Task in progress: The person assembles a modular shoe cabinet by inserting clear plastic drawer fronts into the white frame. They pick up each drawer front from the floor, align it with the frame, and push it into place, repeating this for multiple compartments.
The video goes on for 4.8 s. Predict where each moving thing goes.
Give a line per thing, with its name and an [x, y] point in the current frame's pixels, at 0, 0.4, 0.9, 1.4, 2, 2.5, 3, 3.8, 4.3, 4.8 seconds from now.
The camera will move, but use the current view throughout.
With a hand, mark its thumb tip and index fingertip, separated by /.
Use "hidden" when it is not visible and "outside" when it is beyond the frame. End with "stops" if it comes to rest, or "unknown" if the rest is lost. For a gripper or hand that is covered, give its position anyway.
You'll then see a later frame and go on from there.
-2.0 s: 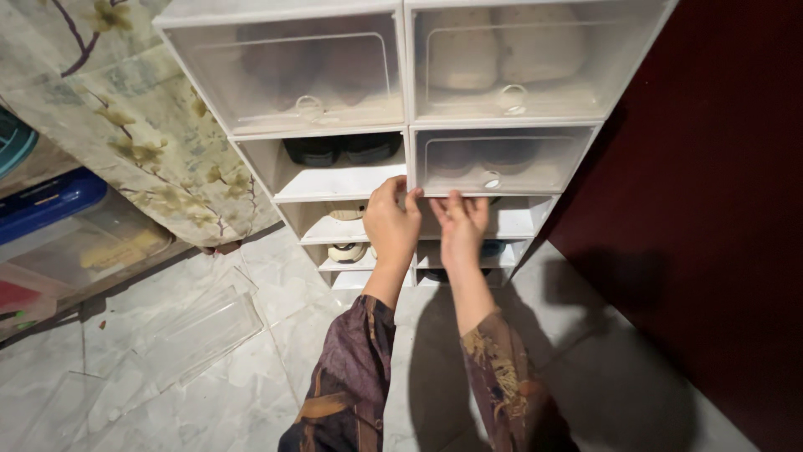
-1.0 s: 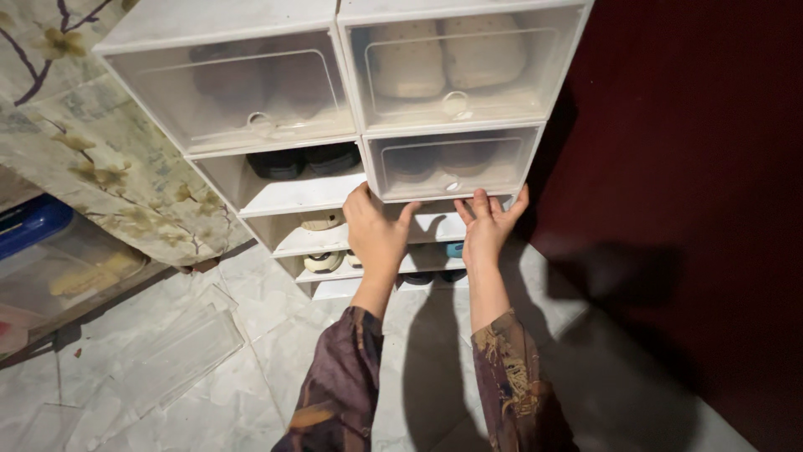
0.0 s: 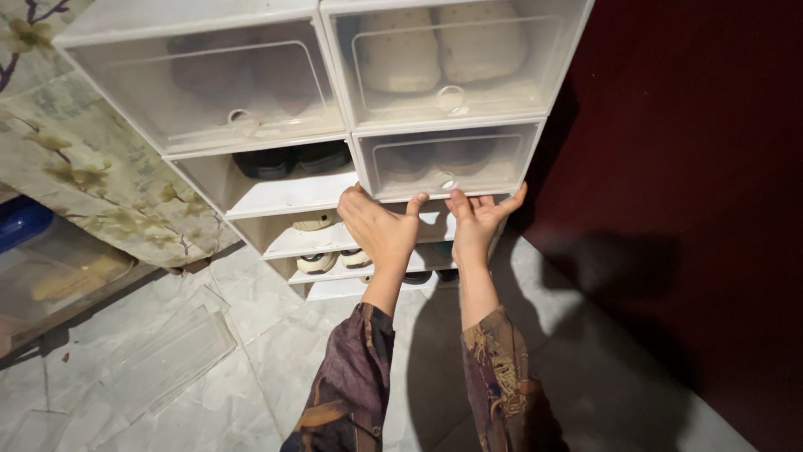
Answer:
clear plastic drawer front: [173, 362] [173, 362] [173, 362] [173, 362] [173, 362] [173, 362] [173, 362] [160, 395] [111, 422] outside
left hand: [423, 195]/[361, 186] [424, 193]/[364, 187] [410, 197]/[360, 186] [328, 254]/[300, 222] outside outside outside outside outside outside
right hand: [454, 192]/[522, 182] [452, 193]/[524, 184] [459, 192]/[523, 184] [464, 202]/[516, 204] [238, 279]/[247, 270] [2, 424]/[42, 398] outside outside outside outside

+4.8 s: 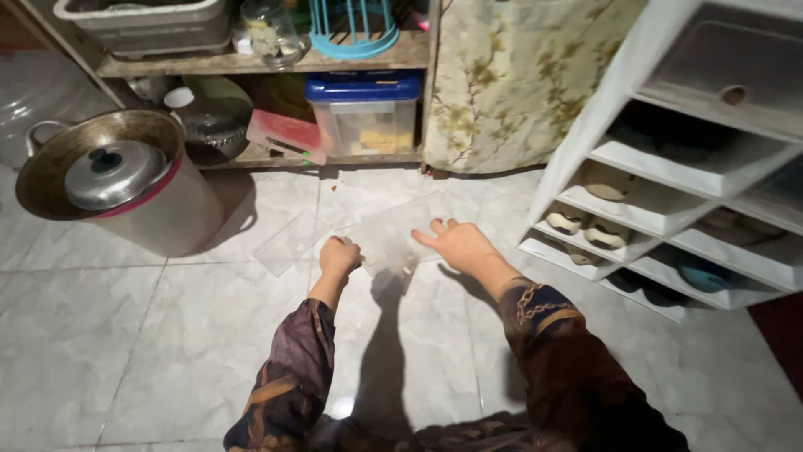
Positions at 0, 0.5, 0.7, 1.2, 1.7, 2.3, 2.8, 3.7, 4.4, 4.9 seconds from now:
clear plastic drawer front: [391, 236] [483, 214] [503, 215] [547, 219] [584, 233] [632, 207] [665, 173] [677, 173] [703, 169] [714, 164]
left hand: [354, 250]/[349, 249] [432, 223]/[435, 217] [461, 227]/[466, 222] [495, 212]/[502, 209] [537, 215]/[546, 211] [591, 183]/[592, 171] [624, 150]/[616, 133] [633, 140]/[628, 127] [635, 130]/[639, 118] [646, 115]/[648, 95]
right hand: [445, 253]/[417, 233] [529, 209]/[551, 173] [553, 217]/[581, 183] [597, 227]/[625, 211] [636, 242]/[658, 244] [730, 209]/[744, 202] [783, 170]/outside [794, 180]/outside [637, 143]/[677, 105] [642, 136]/[675, 101]

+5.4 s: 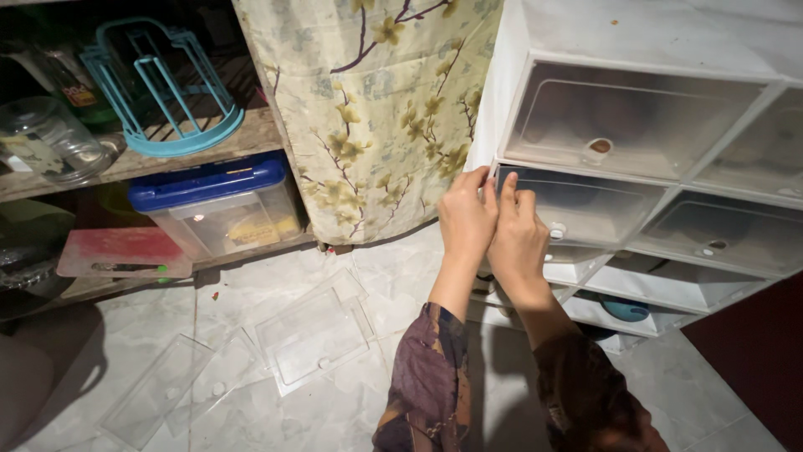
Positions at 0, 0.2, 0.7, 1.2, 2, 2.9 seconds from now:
clear plastic drawer front: [575, 210] [575, 210] [575, 214] [563, 203] [552, 203] [561, 208]
left hand: [490, 179]/[486, 168] [492, 178]/[488, 169] [488, 182]/[486, 172] [481, 228]/[477, 202] [483, 227]/[475, 208] [484, 221]/[476, 212]
right hand: [494, 210]/[512, 172] [494, 206]/[513, 171] [492, 211]/[510, 174] [610, 259]/[621, 258] [605, 250]/[616, 256] [504, 230]/[504, 223]

